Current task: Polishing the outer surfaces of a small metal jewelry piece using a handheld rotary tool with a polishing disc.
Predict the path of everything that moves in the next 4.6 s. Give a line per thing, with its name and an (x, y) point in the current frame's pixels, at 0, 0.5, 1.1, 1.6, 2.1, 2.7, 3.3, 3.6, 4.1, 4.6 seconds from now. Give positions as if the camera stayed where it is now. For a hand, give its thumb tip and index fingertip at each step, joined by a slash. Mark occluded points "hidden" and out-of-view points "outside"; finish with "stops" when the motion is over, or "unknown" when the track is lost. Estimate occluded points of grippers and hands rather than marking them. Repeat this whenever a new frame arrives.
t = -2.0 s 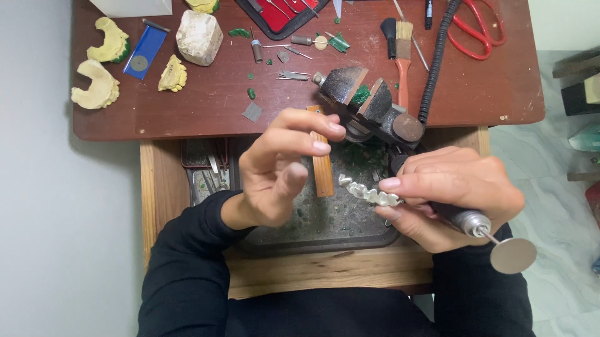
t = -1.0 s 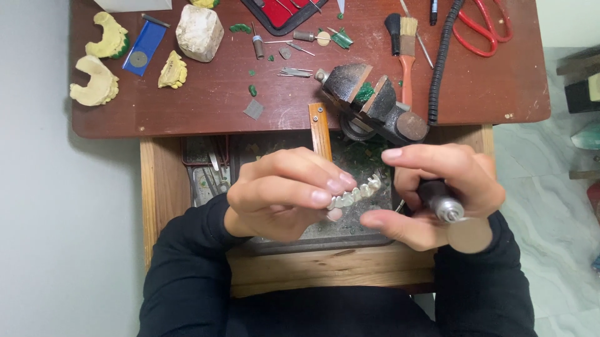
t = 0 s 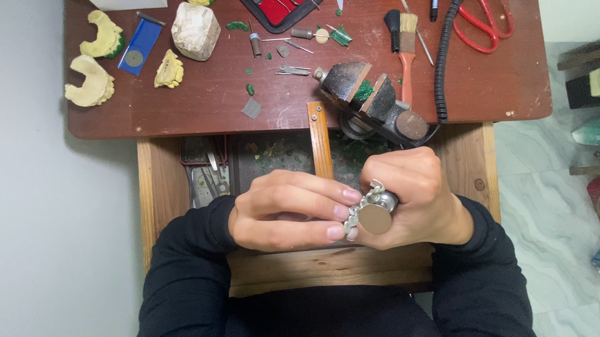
silver dental grill jewelry piece: (360, 206) (360, 212) (358, 204) (360, 211) (372, 210) (359, 199) (352, 200) (352, 201) (351, 201) (362, 213)
rotary tool with polishing disc: (387, 200) (395, 196) (406, 204) (450, 216) (441, 197) (402, 189) (391, 193) (390, 193) (390, 195) (409, 192)
left hand: (338, 230)/(339, 231) (337, 233)/(339, 238) (338, 219)/(317, 211) (340, 234)/(343, 240) (369, 211)/(375, 188) (332, 221)/(339, 212) (336, 212)/(342, 211) (328, 219)/(340, 214) (338, 215)/(340, 213) (344, 218)/(334, 213)
right hand: (341, 223)/(379, 201) (351, 198)/(389, 198) (357, 193)/(397, 197) (377, 212)/(371, 175) (370, 207)/(372, 190) (334, 240)/(399, 189) (342, 191)/(396, 193) (346, 191)/(397, 192) (341, 198)/(403, 191) (341, 231)/(404, 195)

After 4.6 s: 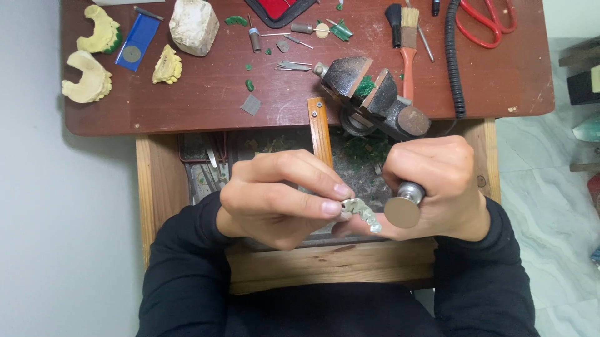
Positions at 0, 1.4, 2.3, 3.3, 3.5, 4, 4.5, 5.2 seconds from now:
silver dental grill jewelry piece: (363, 212) (352, 213) (360, 222) (357, 222) (356, 222) (357, 224) (355, 229) (360, 231)
rotary tool with polishing disc: (411, 190) (392, 197) (400, 195) (391, 199) (390, 199) (391, 204) stops
left hand: (345, 216)/(335, 211) (336, 224)/(337, 231) (349, 227)/(338, 230) (355, 227)/(336, 225) (351, 224)/(335, 225) (357, 227)/(333, 225) (343, 224)/(329, 225) (346, 227)/(335, 224)
right hand: (341, 229)/(405, 192) (346, 201)/(395, 193) (349, 221)/(397, 196) (338, 221)/(396, 196) (337, 218)/(395, 197) (338, 228)/(393, 202) (343, 209)/(399, 202) (346, 217)/(398, 203)

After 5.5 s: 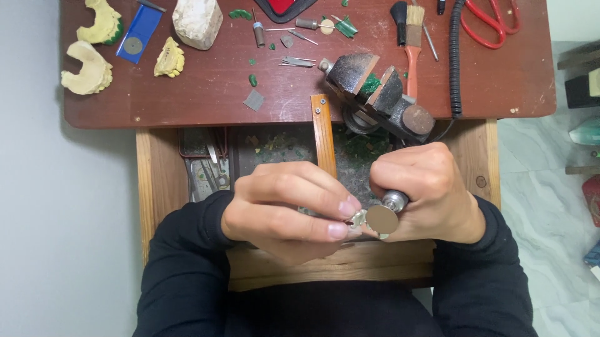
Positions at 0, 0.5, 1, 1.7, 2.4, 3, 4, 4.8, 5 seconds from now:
silver dental grill jewelry piece: (361, 221) (359, 225) (359, 223) (360, 224) (361, 223) (362, 220) (380, 192) (367, 199) (366, 199)
rotary tool with polishing disc: (396, 200) (393, 203) (394, 203) (396, 201) (399, 200) (446, 196) (461, 199) (461, 193) (413, 187)
left hand: (365, 231)/(347, 231) (347, 236)/(345, 242) (349, 235)/(345, 242) (348, 238)/(346, 245) (350, 238)/(347, 247) (352, 216)/(341, 205) (368, 204)/(364, 181) (359, 204)/(374, 192) (356, 199)/(364, 192)
right hand: (346, 217)/(399, 200) (348, 218)/(394, 200) (354, 204)/(397, 199) (350, 204)/(398, 200) (352, 206)/(401, 199) (376, 200)/(380, 187) (385, 188)/(377, 167) (383, 211)/(389, 171) (352, 260)/(401, 190)

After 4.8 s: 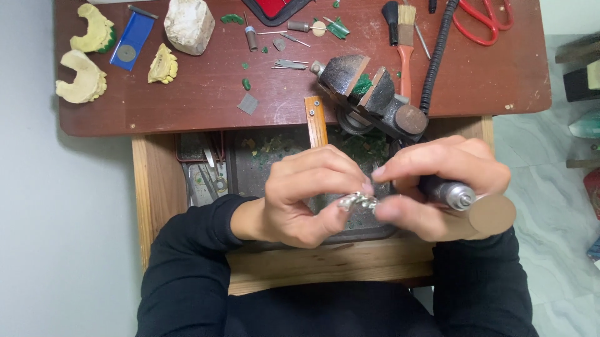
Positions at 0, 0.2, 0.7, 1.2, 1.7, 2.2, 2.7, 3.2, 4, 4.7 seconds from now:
silver dental grill jewelry piece: (359, 200) (358, 201) (348, 207) (345, 207) (346, 209) (347, 213) (348, 215) (358, 222) stops
rotary tool with polishing disc: (452, 193) (406, 187) (394, 190) (385, 190) (388, 190) (390, 193) (389, 194) (403, 196) (389, 201) (389, 199)
left hand: (351, 206)/(366, 193) (348, 201)/(356, 193) (335, 213)/(350, 197) (341, 205)/(353, 193) (340, 205)/(351, 198) (342, 208)/(352, 200) (342, 210)/(352, 202) (350, 215)/(351, 224) (353, 219)/(360, 223) (350, 221)/(356, 217)
right hand: (375, 212)/(381, 172) (346, 262)/(394, 190) (326, 236)/(390, 192) (328, 247)/(385, 190) (332, 229)/(388, 190) (332, 228)/(388, 193) (330, 228)/(391, 193) (356, 274)/(402, 197) (332, 238)/(392, 201) (334, 231)/(390, 199)

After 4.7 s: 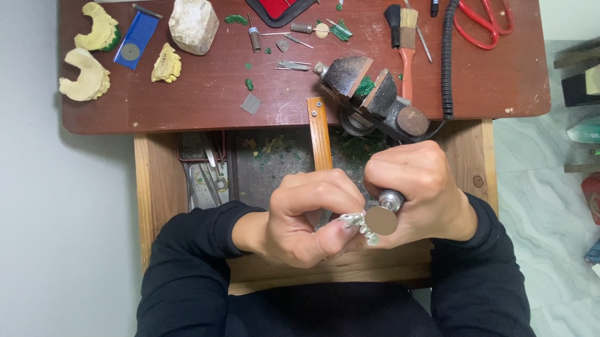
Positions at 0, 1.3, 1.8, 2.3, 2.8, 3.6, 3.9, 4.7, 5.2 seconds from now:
rotary tool with polishing disc: (391, 199) (392, 204) (400, 200) (399, 193) (395, 210) (392, 210) (393, 210) (398, 206) (410, 206)
left hand: (353, 221)/(358, 217) (353, 220)/(358, 214) (353, 208)/(356, 210) (357, 214)/(356, 218) (352, 229)/(344, 234) (353, 232)/(347, 233) (353, 232)/(347, 236) (354, 229)/(347, 233) (354, 226)/(346, 233)
right hand: (336, 231)/(392, 200) (341, 219)/(396, 203) (345, 264)/(397, 201) (353, 272)/(403, 193) (354, 265)/(400, 201) (341, 249)/(406, 200) (342, 252)/(410, 200) (342, 234)/(418, 196) (359, 279)/(413, 200)

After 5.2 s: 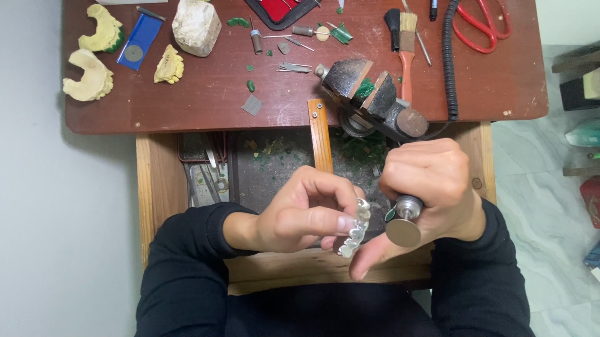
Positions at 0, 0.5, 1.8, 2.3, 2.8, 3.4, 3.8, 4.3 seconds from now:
silver dental grill jewelry piece: (358, 228) (362, 234) (367, 229) (354, 229) (350, 236) (362, 230) (359, 213) (367, 200)
rotary tool with polishing disc: (409, 206) (398, 208) (402, 216) (402, 217) (394, 213) (449, 208) (455, 215) (466, 215)
left hand: (354, 225)/(346, 232) (358, 231)/(352, 233) (360, 228)/(362, 227) (350, 227)/(360, 219) (352, 230)/(360, 225) (357, 228)/(360, 228) (356, 202)/(354, 208) (358, 217)/(339, 183)
right hand: (359, 278)/(412, 200) (352, 260)/(403, 200) (355, 284)/(405, 205) (358, 291)/(408, 210) (350, 283)/(396, 208) (380, 209)/(379, 174) (370, 211)/(375, 186) (381, 212)/(385, 186)

